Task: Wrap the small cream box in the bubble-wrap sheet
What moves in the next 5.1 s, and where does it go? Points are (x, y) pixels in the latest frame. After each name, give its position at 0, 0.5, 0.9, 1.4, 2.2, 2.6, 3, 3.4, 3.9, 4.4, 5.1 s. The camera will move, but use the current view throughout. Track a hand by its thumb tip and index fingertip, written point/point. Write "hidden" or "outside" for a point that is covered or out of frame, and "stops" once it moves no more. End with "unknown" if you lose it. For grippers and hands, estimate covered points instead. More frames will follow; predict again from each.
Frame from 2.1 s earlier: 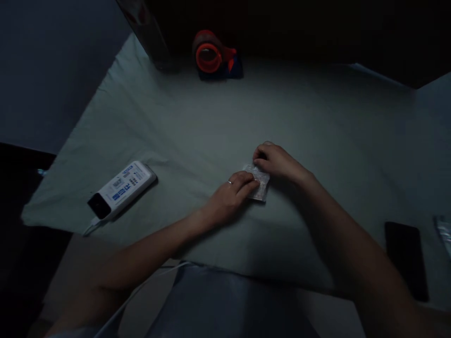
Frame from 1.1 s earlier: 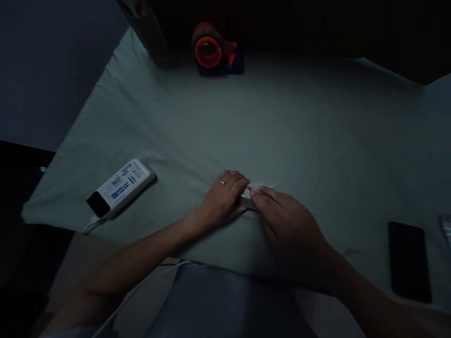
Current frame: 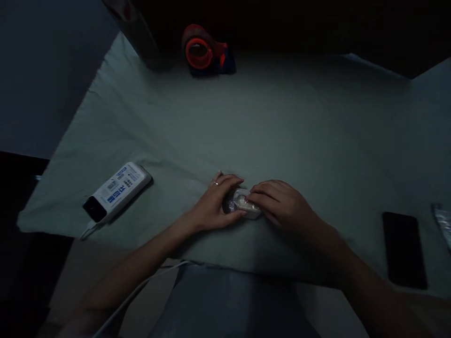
small cream box: (247, 205) (253, 201) (250, 196) (247, 212) (248, 212) (248, 212) (284, 192) (295, 192) (255, 192) (250, 190) (251, 190)
clear bubble-wrap sheet: (245, 203) (255, 194) (251, 184) (247, 197) (244, 194) (244, 209) (244, 203) (245, 193) (249, 192) (249, 189) (250, 175)
left hand: (245, 214)/(245, 183) (245, 213)/(248, 177) (244, 192)/(244, 178) (218, 217)/(220, 188) (211, 213)/(216, 222) (238, 247)/(235, 209) (240, 241)/(237, 195) (238, 227)/(245, 197) (242, 231)/(252, 213) (239, 243)/(251, 227) (239, 178)/(240, 179)
right hand: (258, 203)/(247, 201) (267, 170)/(263, 168) (261, 191)/(258, 178) (279, 217)/(276, 197) (282, 217)/(278, 223) (259, 232)/(258, 201) (278, 200)/(286, 185) (294, 200)/(300, 179) (262, 201)/(260, 179) (253, 198)/(250, 178) (274, 185)/(271, 181)

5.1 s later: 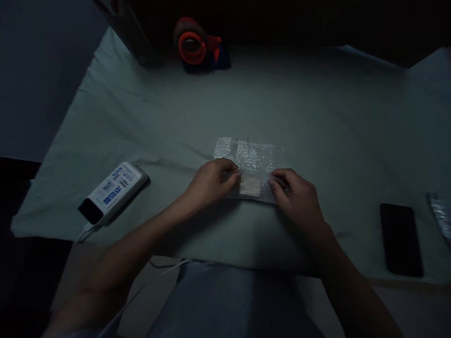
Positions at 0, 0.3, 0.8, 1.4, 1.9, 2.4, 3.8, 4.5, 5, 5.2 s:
clear bubble-wrap sheet: (249, 171) (249, 169) (247, 168) (246, 168) (249, 169) (261, 169) (261, 169) (250, 164) stops
left hand: (238, 174)/(238, 175) (239, 173)/(236, 177) (219, 172)/(214, 170) (223, 172)/(213, 175) (227, 176)/(218, 177) (243, 172)/(238, 156) (249, 201)/(254, 200) (246, 201)/(256, 198) (245, 191)/(251, 179) (244, 190)/(252, 178)
right hand: (273, 181)/(270, 177) (262, 192)/(258, 179) (251, 194)/(242, 185) (253, 194)/(240, 182) (252, 195)/(238, 182) (254, 198)/(247, 180) (277, 190)/(281, 179) (260, 186)/(249, 181) (259, 193)/(251, 186) (256, 192)/(256, 187)

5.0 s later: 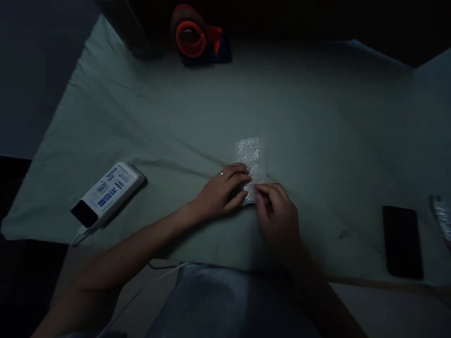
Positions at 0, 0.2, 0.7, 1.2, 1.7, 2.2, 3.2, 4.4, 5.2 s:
small cream box: (249, 192) (250, 191) (252, 194) (251, 193) (253, 195) (250, 186) (250, 179) (256, 208) (250, 205)
clear bubble-wrap sheet: (252, 169) (252, 169) (251, 166) (250, 170) (248, 171) (249, 171) (249, 172) (254, 206) (250, 203)
left hand: (246, 193)/(253, 181) (245, 193)/(253, 180) (245, 194)/(255, 179) (247, 194)/(260, 174) (246, 196)/(256, 182) (247, 182)/(254, 168) (241, 158)/(236, 155) (253, 224)/(261, 191) (249, 224)/(249, 178)
right hand: (261, 196)/(253, 189) (258, 195)/(258, 190) (257, 196)/(250, 185) (256, 193)/(258, 167) (252, 203)/(251, 180) (256, 189)/(249, 176) (250, 185)/(247, 167) (266, 187)/(265, 192) (260, 219)/(272, 175)

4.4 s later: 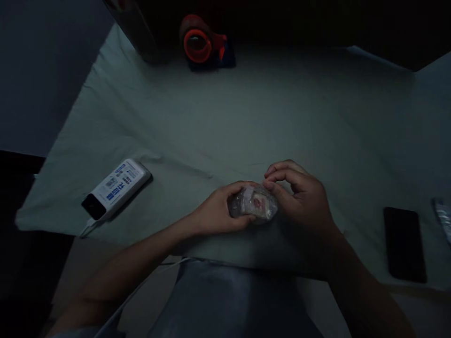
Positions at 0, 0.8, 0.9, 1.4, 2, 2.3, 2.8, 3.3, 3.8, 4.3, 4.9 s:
small cream box: (256, 204) (251, 200) (251, 200) (253, 202) (254, 190) (250, 190) (252, 190) (249, 187) stops
clear bubble-wrap sheet: (254, 202) (251, 198) (251, 198) (250, 199) (255, 184) (251, 184) (251, 173) (251, 180) (252, 173) (249, 188) (246, 188)
left hand: (253, 219)/(261, 188) (249, 218)/(251, 175) (250, 218)/(250, 176) (252, 210)/(251, 184) (248, 201)/(252, 160) (254, 206)/(245, 164) (246, 200)/(254, 178) (219, 183)/(234, 170) (229, 168)/(228, 156) (218, 203)/(219, 218) (251, 248)/(263, 236)
right hand: (267, 183)/(265, 188) (260, 214)/(273, 171) (253, 216)/(268, 170) (265, 206)/(260, 188) (270, 163)/(270, 163) (280, 153)/(285, 142) (266, 187)/(263, 173) (279, 191)/(286, 172) (277, 177)/(272, 162) (270, 213)/(274, 181) (254, 196)/(248, 175)

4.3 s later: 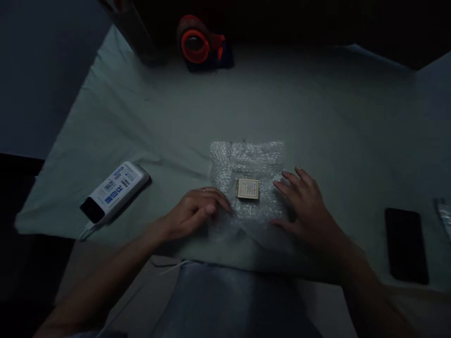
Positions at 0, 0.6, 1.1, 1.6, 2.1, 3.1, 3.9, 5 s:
small cream box: (247, 189) (246, 188) (302, 188) (293, 178) (247, 185) stops
clear bubble-wrap sheet: (248, 191) (245, 191) (245, 189) (245, 189) (245, 189) (247, 181) (250, 168) (250, 170)
left hand: (216, 206)/(218, 222) (250, 250)/(262, 238) (244, 241)/(259, 234) (245, 243)/(261, 235) (250, 242)/(263, 235) (237, 211)/(241, 208) (238, 169)/(236, 172) (226, 175)/(218, 176)
right hand: (270, 215)/(274, 183) (254, 198)/(247, 177) (305, 199)/(309, 179) (295, 193)/(300, 186) (255, 194)/(253, 191) (264, 218)/(261, 213) (249, 197)/(244, 185) (251, 191)/(237, 180)

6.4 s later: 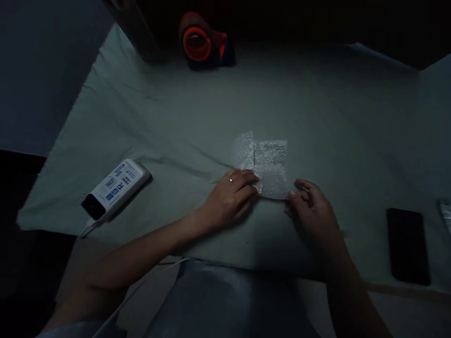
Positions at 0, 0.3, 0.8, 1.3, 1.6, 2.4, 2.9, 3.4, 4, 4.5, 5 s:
small cream box: (254, 182) (254, 181) (253, 180) hidden hidden (252, 193) (252, 190) (252, 191) (253, 184) (250, 182) (250, 186)
clear bubble-wrap sheet: (261, 167) (261, 167) (261, 167) (253, 163) (252, 165) (253, 170) (253, 170) (252, 170) (251, 165) (250, 166) (249, 170)
left hand: (251, 197)/(258, 194) (251, 197)/(263, 190) (258, 198)/(263, 186) (261, 209)/(264, 191) (257, 212)/(260, 199) (247, 192)/(256, 180) (248, 190)/(258, 176) (248, 191)/(259, 183) (251, 178)/(259, 171) (246, 157)/(247, 163) (249, 158)/(248, 161)
right hand: (289, 190)/(295, 180) (281, 187)/(287, 180) (283, 187)/(281, 198) (263, 193)/(264, 198) (259, 196)/(260, 200) (269, 200)/(255, 181) (263, 192)/(254, 171) (263, 184)/(262, 156) (262, 189)/(251, 177) (260, 180)/(251, 170) (254, 195)/(251, 180)

